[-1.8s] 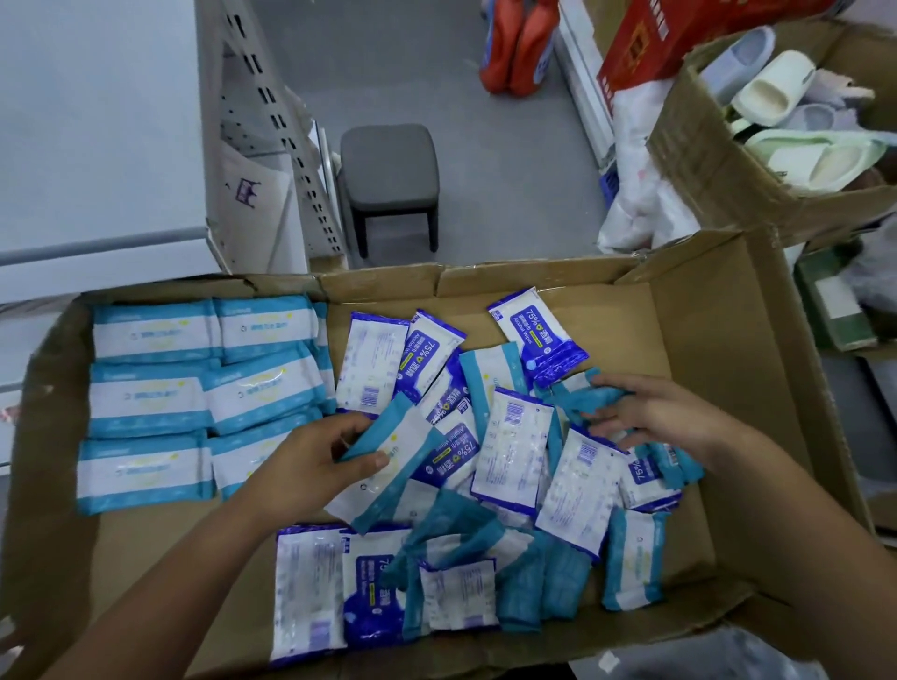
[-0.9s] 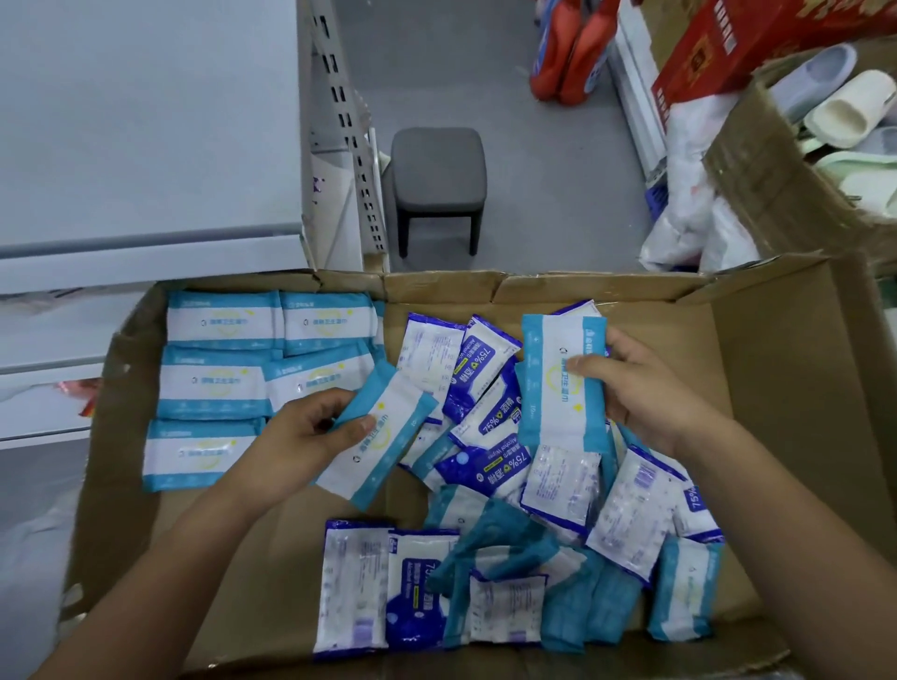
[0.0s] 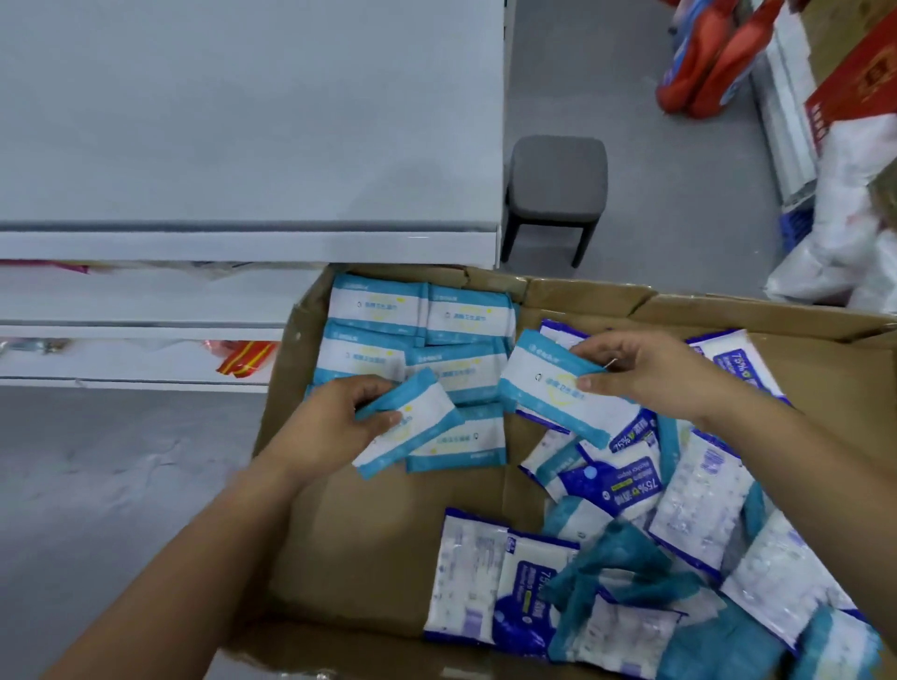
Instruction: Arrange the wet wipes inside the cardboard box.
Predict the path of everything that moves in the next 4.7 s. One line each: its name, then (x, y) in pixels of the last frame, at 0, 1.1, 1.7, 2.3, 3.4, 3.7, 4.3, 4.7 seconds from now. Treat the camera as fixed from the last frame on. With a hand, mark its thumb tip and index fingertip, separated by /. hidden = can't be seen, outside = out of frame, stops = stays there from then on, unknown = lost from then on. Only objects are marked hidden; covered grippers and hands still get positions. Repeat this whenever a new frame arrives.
teal wet wipe pack: (404, 421) (377, 306) stops
teal wet wipe pack: (563, 388) (466, 307) stops
teal wet wipe pack: hidden hidden hidden (582, 357) (405, 375) (383, 370) (375, 366) (341, 356)
teal wet wipe pack: hidden (813, 472) (832, 482) (797, 368) (495, 357) (472, 365) (448, 365) (497, 371)
left hand: (401, 413)/(406, 402) (560, 405)/(580, 395) (691, 431)/(739, 407) (603, 349)/(613, 329) (389, 362)/(401, 337) (365, 348)/(374, 335) (359, 335)/(371, 320) (478, 375)/(490, 359)
right hand: (576, 384)/(567, 363) (632, 385)/(637, 378) (815, 502)/(829, 496) (784, 391)/(760, 359) (505, 358)/(494, 349) (487, 364)/(475, 344) (460, 354)/(453, 325) (632, 399)/(633, 379)

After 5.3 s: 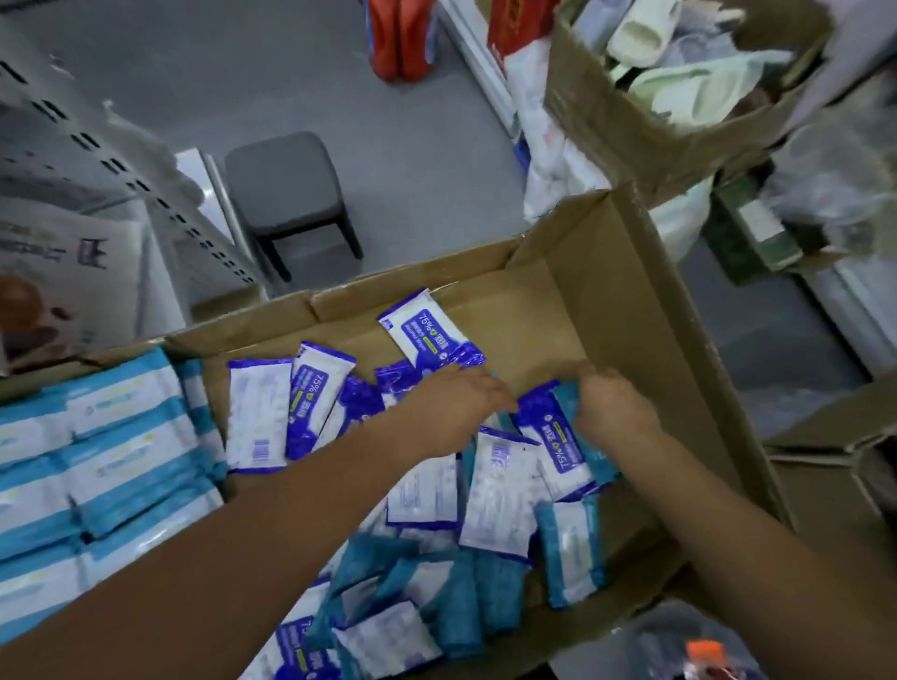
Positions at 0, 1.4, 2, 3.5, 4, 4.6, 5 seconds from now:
teal wet wipe pack: (493, 418) (173, 456) (43, 485) (34, 591) (6, 589) stops
teal wet wipe pack: (586, 435) (245, 435) (101, 462) (102, 565) (154, 545) stops
blue and white alcohol wipe pack: (347, 439) (347, 439) (347, 439) (347, 439) (347, 439) (353, 414) (330, 436)
left hand: (463, 412)/(514, 400) (130, 463)/(131, 421) outside outside (152, 509)/(173, 485) (352, 429)/(328, 424) (331, 432)/(312, 426)
right hand: (583, 408)/(570, 374) (285, 380)/(282, 390) (175, 446)/(149, 402) (140, 526)/(143, 497) (354, 421)/(353, 416) (532, 426)/(538, 400) (418, 348)/(444, 335)

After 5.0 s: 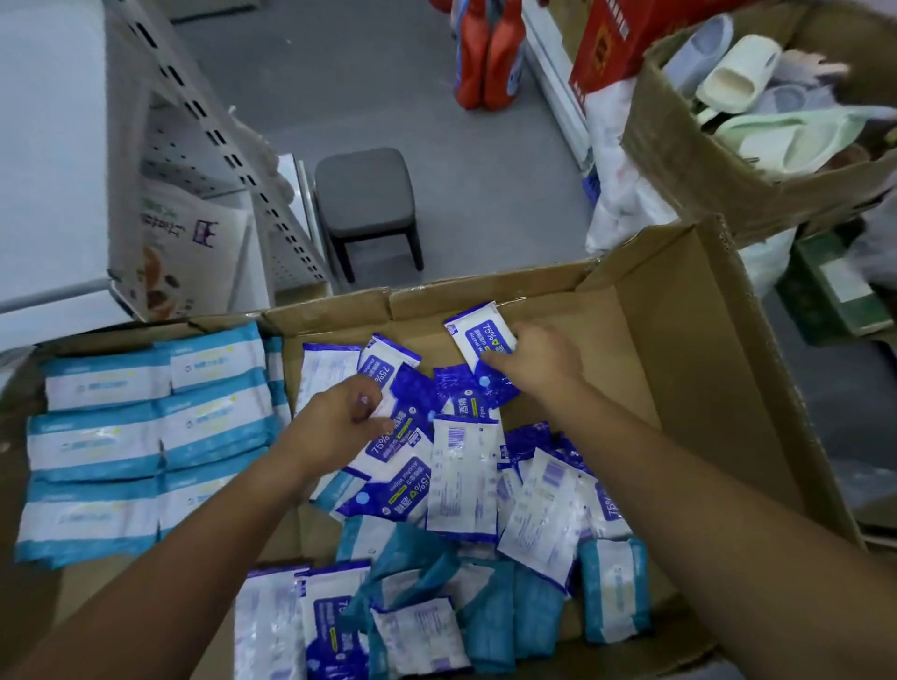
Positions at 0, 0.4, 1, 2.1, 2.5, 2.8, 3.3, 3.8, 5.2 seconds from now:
blue and white alcohol wipe pack: (395, 421) (366, 381) (502, 320) (514, 307) (514, 307) (514, 307) (514, 307) hidden hidden
blue and white alcohol wipe pack: (486, 351) (514, 354) (555, 316) (596, 299) (596, 299) (596, 299) (596, 299) (596, 299) hidden
blue and white alcohol wipe pack: (464, 397) (464, 397) (464, 397) (459, 410) (458, 362) (474, 331) (473, 330) (461, 325) (480, 326)
blue and white alcohol wipe pack: (596, 491) (596, 491) (596, 491) (605, 466) (614, 410) (593, 335) (602, 337) (596, 321) (586, 323)
left hand: (391, 420)/(375, 412) (362, 373)/(374, 366) (483, 326)/(498, 291) (454, 409)/(472, 397) (460, 337)/(464, 329) (474, 311)/(476, 292) (471, 315)/(457, 304) (457, 323)/(438, 314) (484, 455)/(438, 409)
right hand: (481, 354)/(506, 346) (528, 348)/(523, 335) (548, 319)/(556, 300) (598, 477)/(608, 448) (623, 405)/(612, 397) (594, 319)/(580, 312) (600, 323)/(591, 321) (600, 329)/(606, 311) (597, 472)/(609, 431)

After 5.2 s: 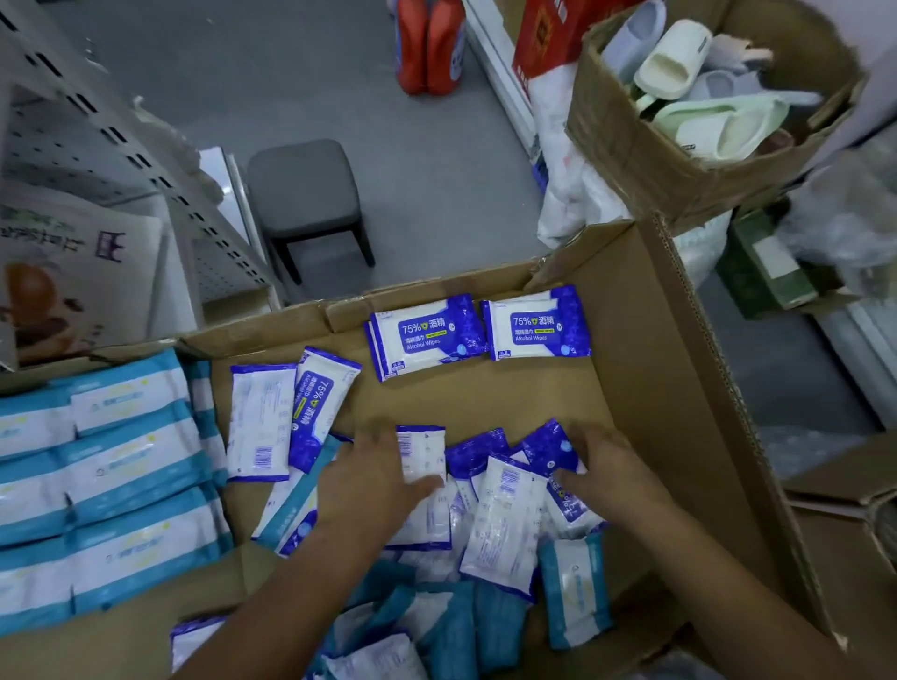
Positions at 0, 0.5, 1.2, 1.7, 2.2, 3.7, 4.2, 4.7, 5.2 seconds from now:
blue and white alcohol wipe pack: (418, 485) (403, 468) (439, 469) (436, 489) (410, 502) (455, 407) stops
blue and white alcohol wipe pack: (558, 477) (571, 427) (541, 420) (533, 437) (550, 447) (533, 399) (553, 395) stops
blue and white alcohol wipe pack: (475, 458) (475, 458) (475, 458) (475, 458) (475, 458) (475, 458) (481, 487) (416, 535) (359, 528)
blue and white alcohol wipe pack: (505, 523) (505, 523) (505, 523) (505, 523) (505, 523) (505, 523) (505, 523) (531, 608) (536, 524)
left hand: (439, 472)/(389, 426) (417, 446)/(413, 422) (433, 483)/(416, 462) (442, 468)/(437, 409) (397, 481)/(433, 460) (455, 407)/(456, 370) (461, 474)/(497, 463) (469, 533)/(464, 499) (410, 518)/(424, 476)
right hand: (554, 477)/(565, 432) (581, 422)/(579, 418) (552, 426)/(562, 399) (539, 450)/(549, 424) (541, 459)/(542, 426) (541, 390)/(534, 372) (523, 421)/(536, 420) (520, 570)/(514, 515) (577, 465)/(556, 494)

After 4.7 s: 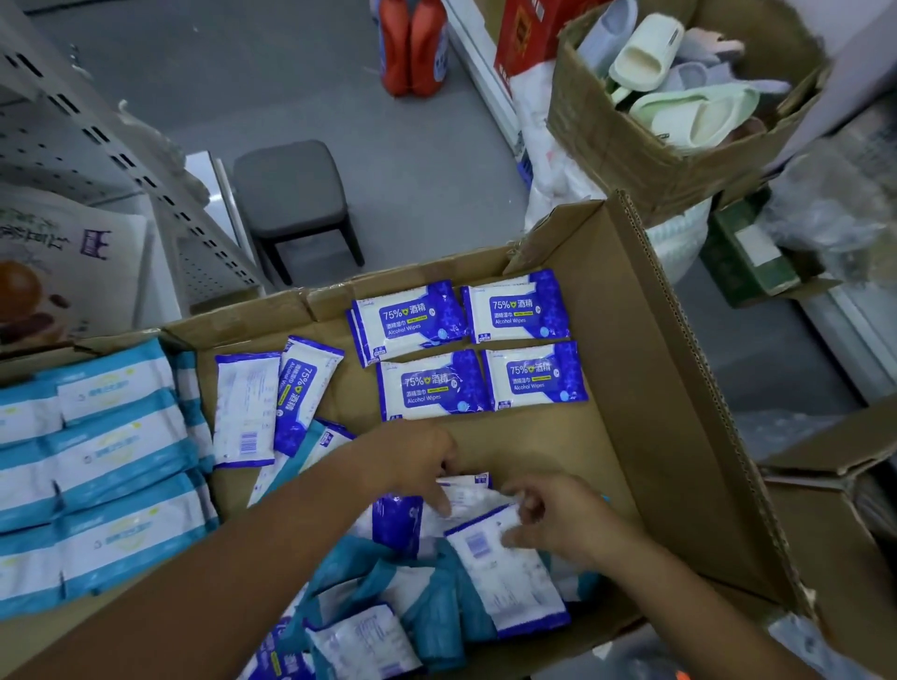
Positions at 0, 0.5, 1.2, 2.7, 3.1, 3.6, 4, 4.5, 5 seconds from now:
blue and white alcohol wipe pack: (399, 512) (341, 505) (310, 486) (372, 465) (432, 382) stops
blue and white alcohol wipe pack: (506, 569) (498, 481) (495, 471) (530, 446) (532, 370) stops
blue and white alcohol wipe pack: hidden (446, 494) (446, 494) (446, 494) (446, 494) (466, 480) (386, 468) (330, 423) (325, 446)
blue and white alcohol wipe pack: hidden hidden hidden hidden hidden hidden (432, 508) (420, 511) (452, 490)
left hand: (452, 510)/(447, 478) (393, 495)/(406, 455) (315, 470)/(331, 444) (377, 443)/(386, 433) (434, 353)/(433, 337) (489, 542)/(463, 474) (407, 463)/(409, 444) (357, 399)/(344, 413) (327, 431)/(323, 405)
right hand: (501, 542)/(496, 491) (546, 430)/(530, 462) (509, 479)/(502, 444) (538, 436)/(526, 420) (526, 333)/(518, 327) (524, 440)/(523, 436) (503, 480)/(494, 465) (425, 522)/(410, 464) (479, 484)/(479, 473)

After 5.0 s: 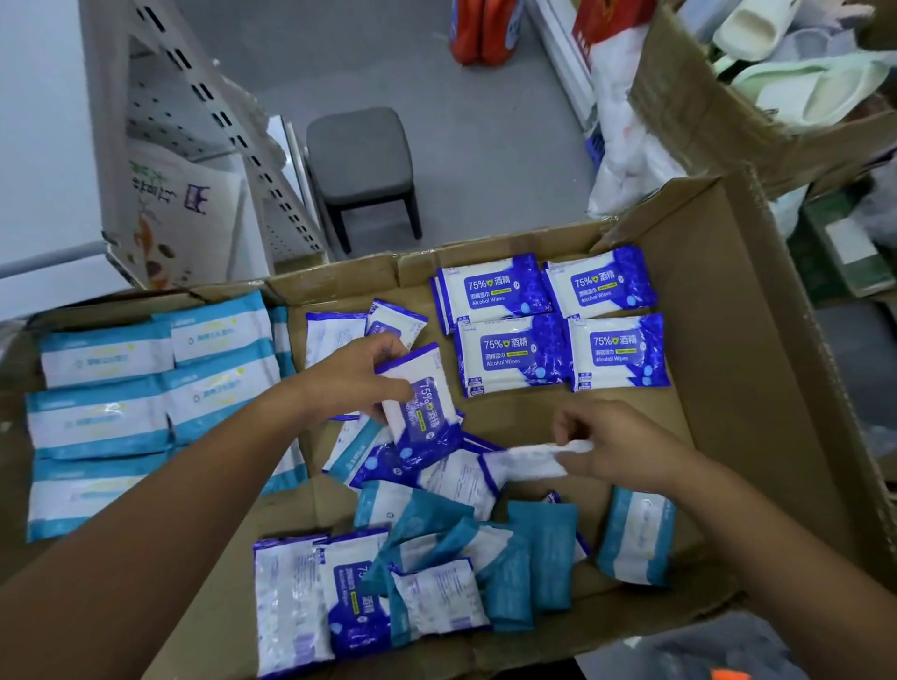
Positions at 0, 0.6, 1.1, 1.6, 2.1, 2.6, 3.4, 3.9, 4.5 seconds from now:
blue and white alcohol wipe pack: (419, 405) (422, 439) (418, 434) (471, 435) (494, 444) (497, 445) (541, 432) (497, 451) (534, 418)
blue and white alcohol wipe pack: (535, 461) (538, 471) (607, 435) (629, 441) (608, 438) (618, 442) (626, 454) (614, 462) (624, 415)
left hand: (416, 392)/(412, 367) (410, 451)/(417, 422) (399, 470)/(421, 453) (465, 434)/(482, 418) (480, 438)/(494, 421) (490, 435)/(497, 420) (521, 421)/(547, 390) (477, 434)/(500, 413) (506, 422)/(522, 392)
right hand: (561, 458)/(564, 447) (550, 479)/(556, 427) (606, 458)/(608, 434) (624, 450)/(625, 469) (610, 474)/(602, 405) (630, 446)/(629, 434) (634, 439)/(636, 430) (637, 446)/(624, 436) (647, 402)/(645, 385)

